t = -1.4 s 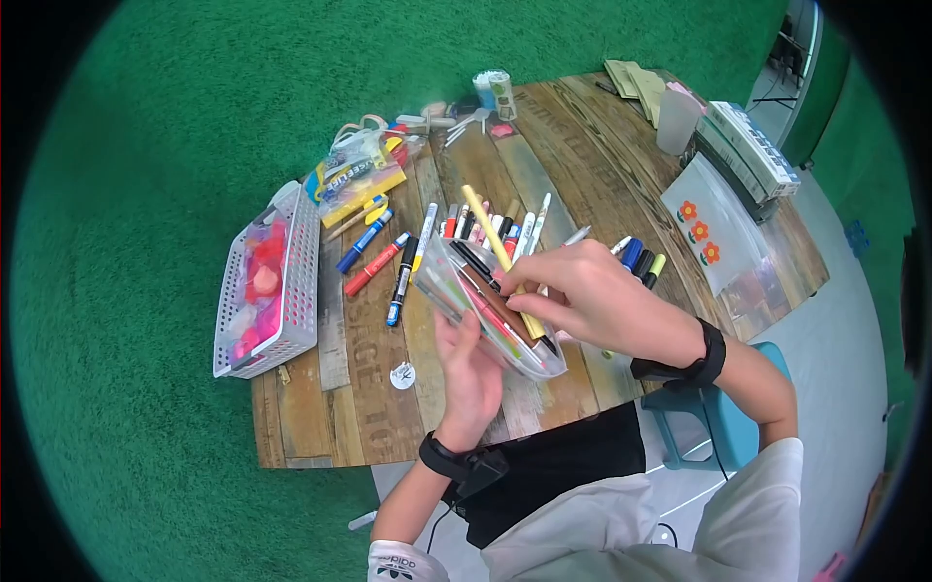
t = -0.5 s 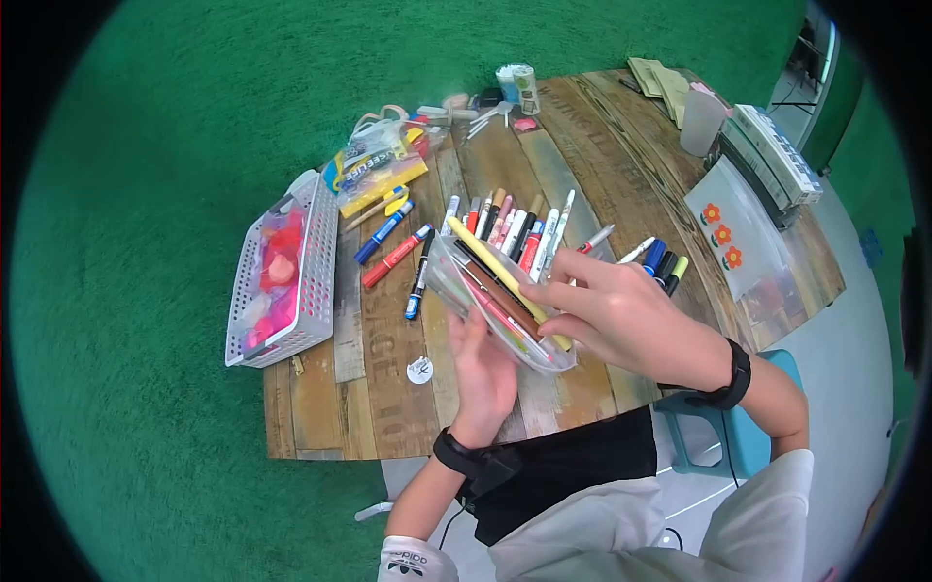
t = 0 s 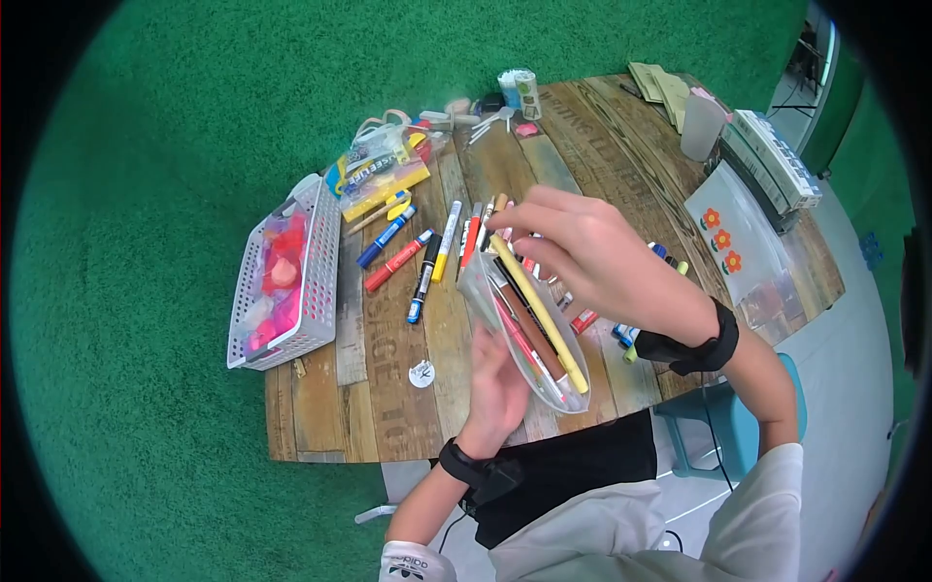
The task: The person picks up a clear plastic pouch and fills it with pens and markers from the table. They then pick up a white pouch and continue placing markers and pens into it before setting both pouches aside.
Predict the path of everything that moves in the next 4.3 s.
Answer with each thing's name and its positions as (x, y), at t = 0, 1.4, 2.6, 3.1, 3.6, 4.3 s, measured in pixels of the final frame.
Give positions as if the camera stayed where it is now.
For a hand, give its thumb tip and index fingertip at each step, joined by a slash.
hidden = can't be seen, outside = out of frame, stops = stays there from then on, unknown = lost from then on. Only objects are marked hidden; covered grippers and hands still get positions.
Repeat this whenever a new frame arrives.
clear plastic pouch: (524, 332) (535, 335) (458, 274) (439, 243) (415, 242) (339, 243)
long yellow pen: (539, 313) (560, 326) (461, 261) (443, 232) (416, 226) (331, 233)
left hand: (496, 330)/(498, 297) (522, 331)/(506, 293) (421, 272)/(455, 252) (405, 242)/(442, 222) (379, 242)/(416, 222) (308, 255)/(335, 228)
right hand: (523, 245)/(509, 227) (524, 270)/(525, 266) (606, 213)/(604, 206) (635, 260)/(622, 250) (607, 258)/(589, 250) (514, 218)/(510, 217)

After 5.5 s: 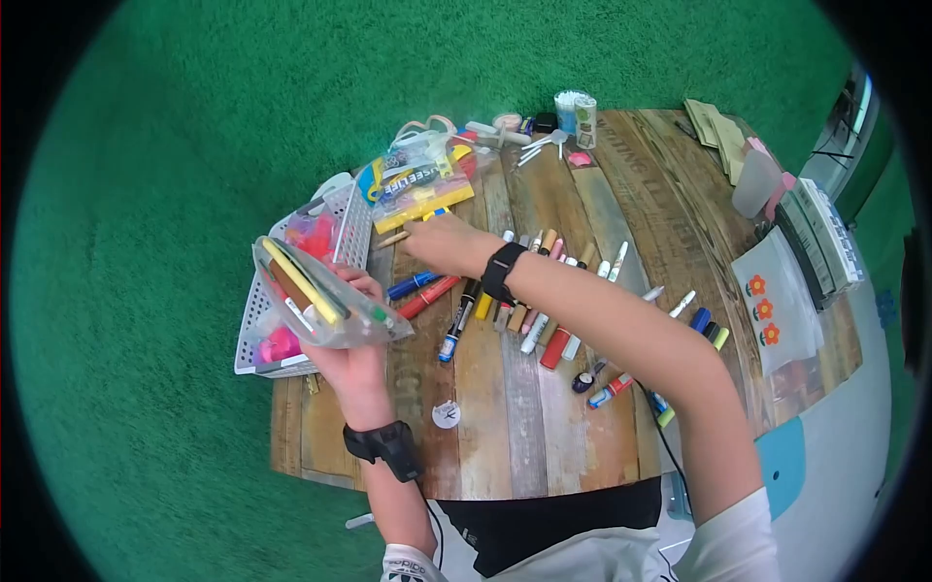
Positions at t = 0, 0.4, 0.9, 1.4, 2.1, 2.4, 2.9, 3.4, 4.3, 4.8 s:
clear plastic pouch: (328, 298) (346, 288) (409, 274) (470, 290) (486, 299) (488, 295) (462, 290) (455, 294) stops
long yellow pen: (301, 281) (331, 271) (413, 264) (473, 265) (466, 265) (463, 264) (458, 264) hidden hidden hidden
tan wooden pen: (403, 234) (391, 238) (455, 227) (479, 270) (499, 290) (490, 278) (464, 267) (466, 261) stops
left hand: (291, 293)/(325, 258) (309, 289)/(335, 259) (366, 282)/(393, 256) (441, 285)/(461, 255) (455, 287)/(481, 264) (450, 283)/(478, 259) (425, 281)/(463, 254) (413, 281)/(451, 255) stops
right hand: (428, 260)/(420, 256) (416, 237)/(416, 238) (461, 226)/(458, 236) (474, 267)/(467, 230) (470, 272)/(469, 250) (478, 244)/(488, 239) (510, 301)/(495, 283) (504, 309)/(482, 284) (493, 303)/(467, 295) (498, 297)/(476, 285)

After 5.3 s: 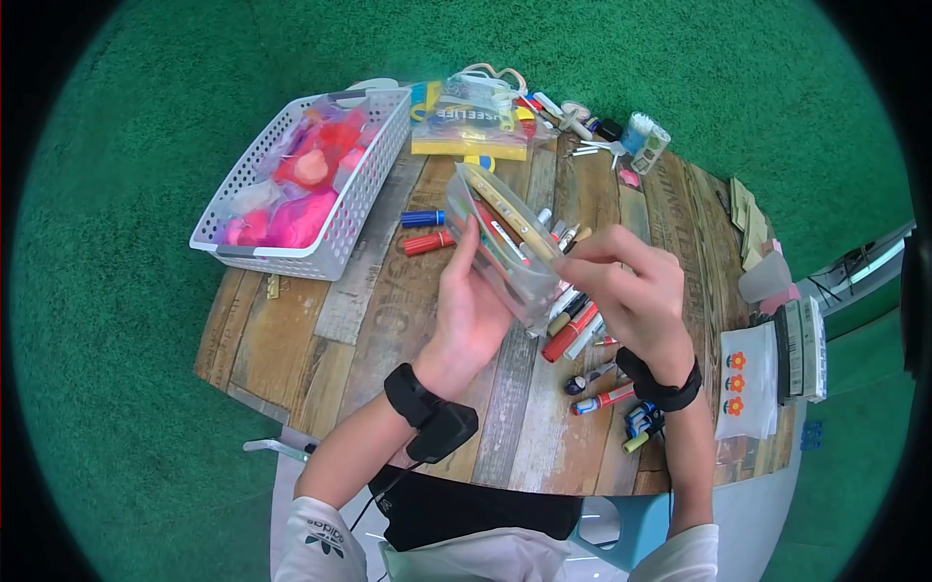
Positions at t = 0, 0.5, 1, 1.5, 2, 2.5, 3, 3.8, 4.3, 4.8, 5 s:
clear plastic pouch: (504, 247) (518, 253) (477, 219) (535, 289) (725, 390) (766, 444) (756, 470) (767, 402) (753, 378) stops
long yellow pen: hidden hidden (483, 194) (553, 276) (732, 389) (766, 443) (752, 469) (769, 394) (764, 375) hidden hidden
tan wooden pen: (513, 215) (535, 226) (617, 294) (599, 311) (619, 312) stops
white pouch with flowers: (748, 383) (748, 383) (748, 383) (748, 383) (748, 383) (748, 383) (744, 382) (689, 178) (585, 121) (617, 245) (658, 299)
white pouch with flowers: hidden hidden hidden hidden hidden hidden hidden (718, 164) (621, 84) (664, 217) (715, 297)
left hand: (467, 216)/(511, 208) (484, 221)/(530, 211) (430, 204)/(469, 193) (512, 264)/(556, 272) (700, 345)/(715, 368) (749, 349)/(740, 371) (756, 351)/(751, 333) (654, 122)/(649, 122) (520, 73)/(527, 69) (579, 171)/(572, 158) (647, 231)/(646, 219)
right hand: (578, 279)/(565, 265) (582, 311)/(585, 297) (642, 354)/(650, 353) (622, 456)/(647, 441) (686, 454)/(743, 420) (732, 475)/(763, 470) (721, 504)/(752, 495) (746, 425)/(767, 422) (740, 406)/(763, 406) (756, 428)/(779, 423) (737, 404)/(763, 383)

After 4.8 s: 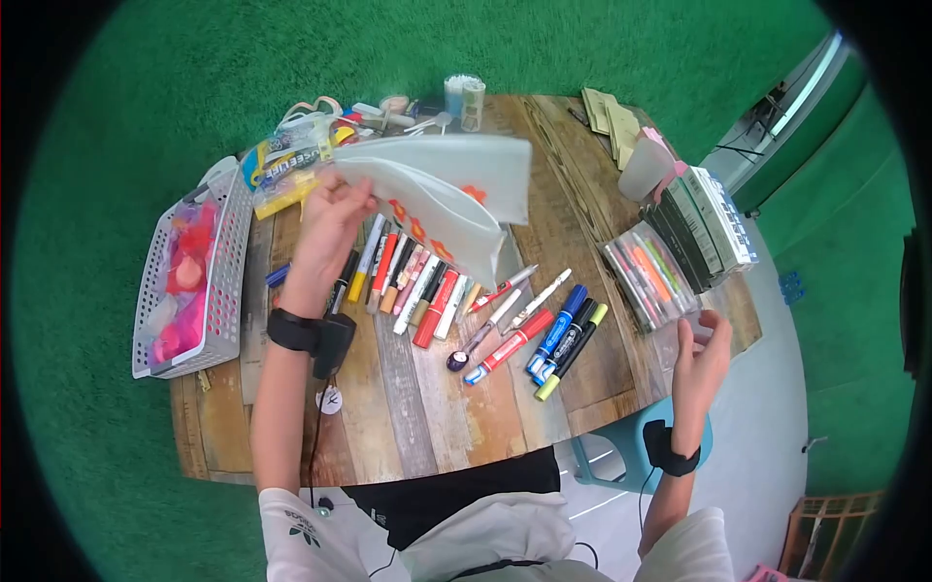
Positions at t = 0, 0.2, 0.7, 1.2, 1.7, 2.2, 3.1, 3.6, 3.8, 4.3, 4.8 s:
white pouch with flowers: (430, 221) (498, 250) (567, 204) (596, 183) stops
white pouch with flowers: (466, 172) (555, 221) (713, 289) (695, 285) (425, 269) (311, 263) (362, 261) (356, 255) (358, 260) (316, 253) (331, 253)
left hand: (361, 178)/(356, 168) (445, 197)/(447, 184) (517, 173)/(519, 174) (583, 224)/(587, 231) (394, 236)/(418, 221) (299, 264)/(322, 243) (324, 269)/(333, 240) (310, 273)/(352, 241) (316, 256)/(351, 235) (273, 260)/(321, 240) (292, 264)/(326, 233)
right hand: (682, 324)/(709, 308) (633, 314)/(655, 281) (730, 344)/(734, 341) (715, 344)/(724, 338) (510, 346)/(513, 298) (347, 283)/(341, 263) (386, 264)/(391, 249) (362, 293)/(353, 263) (372, 275)/(364, 255) (388, 218)/(381, 206) (358, 255)/(347, 236)

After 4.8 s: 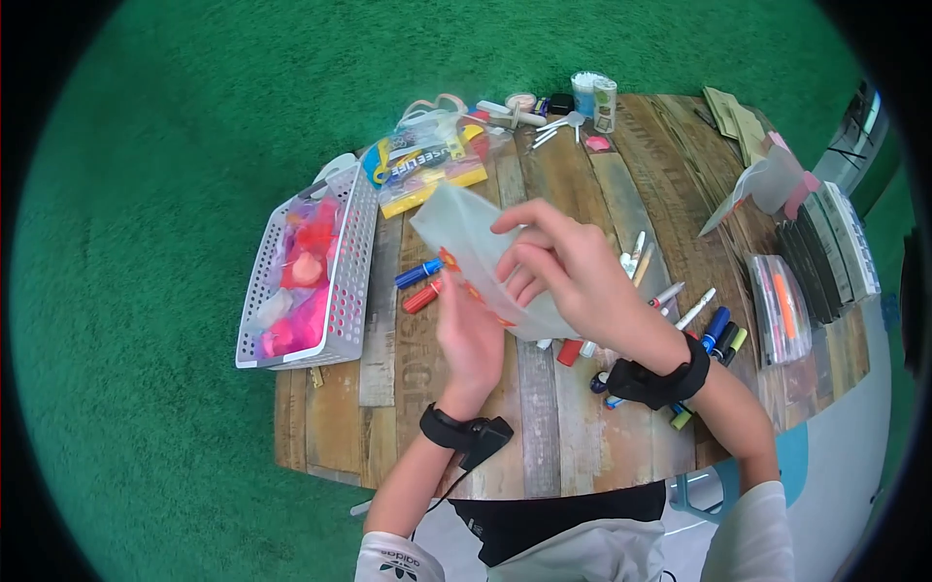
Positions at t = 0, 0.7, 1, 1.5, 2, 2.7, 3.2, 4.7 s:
white pouch with flowers: (481, 262) (483, 272) (424, 260) (414, 260) (411, 259) (415, 256) (469, 268) (490, 267)
red and white marker pair: (523, 269) (523, 269) (523, 269) (523, 269) (521, 282) (538, 185) (474, 182) hidden
left hand: (434, 270)/(470, 238) (453, 269)/(482, 244) (379, 264)/(419, 234) (374, 267)/(411, 239) (362, 266)/(394, 237) (364, 264)/(398, 232) (419, 262)/(454, 231) (442, 269)/(482, 240)
right hand: (517, 267)/(504, 245) (519, 288)/(519, 271) (563, 263)/(560, 250) (560, 256)/(541, 251) (539, 270)/(518, 265) (530, 209)/(529, 194) (444, 230)/(456, 199) (456, 273)/(459, 261)

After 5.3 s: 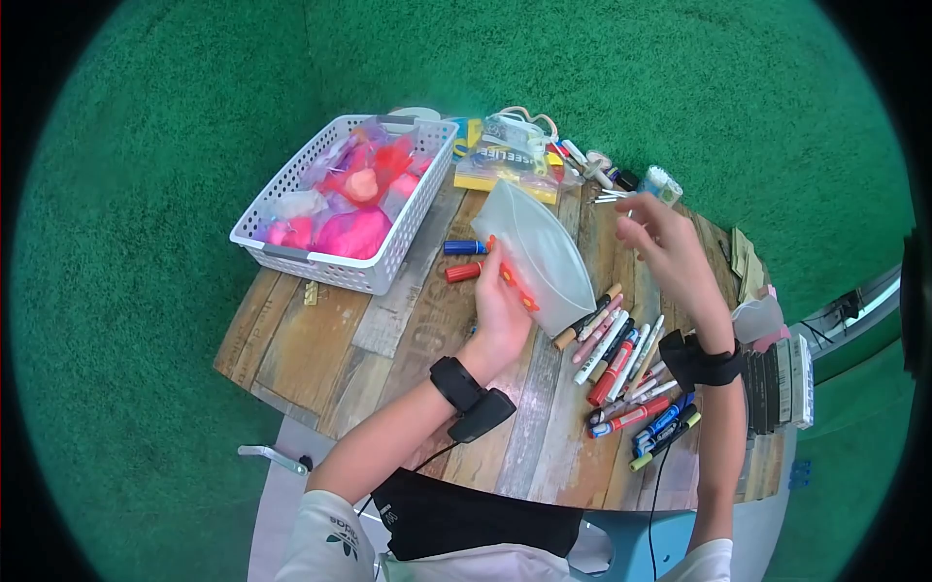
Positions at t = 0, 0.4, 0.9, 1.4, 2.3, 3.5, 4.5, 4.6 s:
tan wooden pen: (648, 356) (648, 356) (648, 356) (648, 356) (644, 364) (606, 257) (543, 292) (541, 286)
white pouch with flowers: (533, 258) (526, 252) (523, 249) (521, 251) (521, 251) (556, 281) stops
slim white and green pen: (645, 349) (645, 349) (645, 349) (645, 349) hidden (585, 268) hidden hidden
left hand: (496, 241)/(525, 230) (489, 246)/(508, 233) (478, 243)/(503, 230) (475, 245)/(504, 231) (474, 242)/(508, 229) (513, 263)/(546, 253) stops
right hand: (623, 223)/(626, 209) (604, 313)/(601, 308) (636, 295)/(631, 284) (615, 310)/(608, 296) (659, 357)/(650, 340) (593, 290)/(602, 290) (590, 290)/(591, 290) (606, 271)/(609, 272)

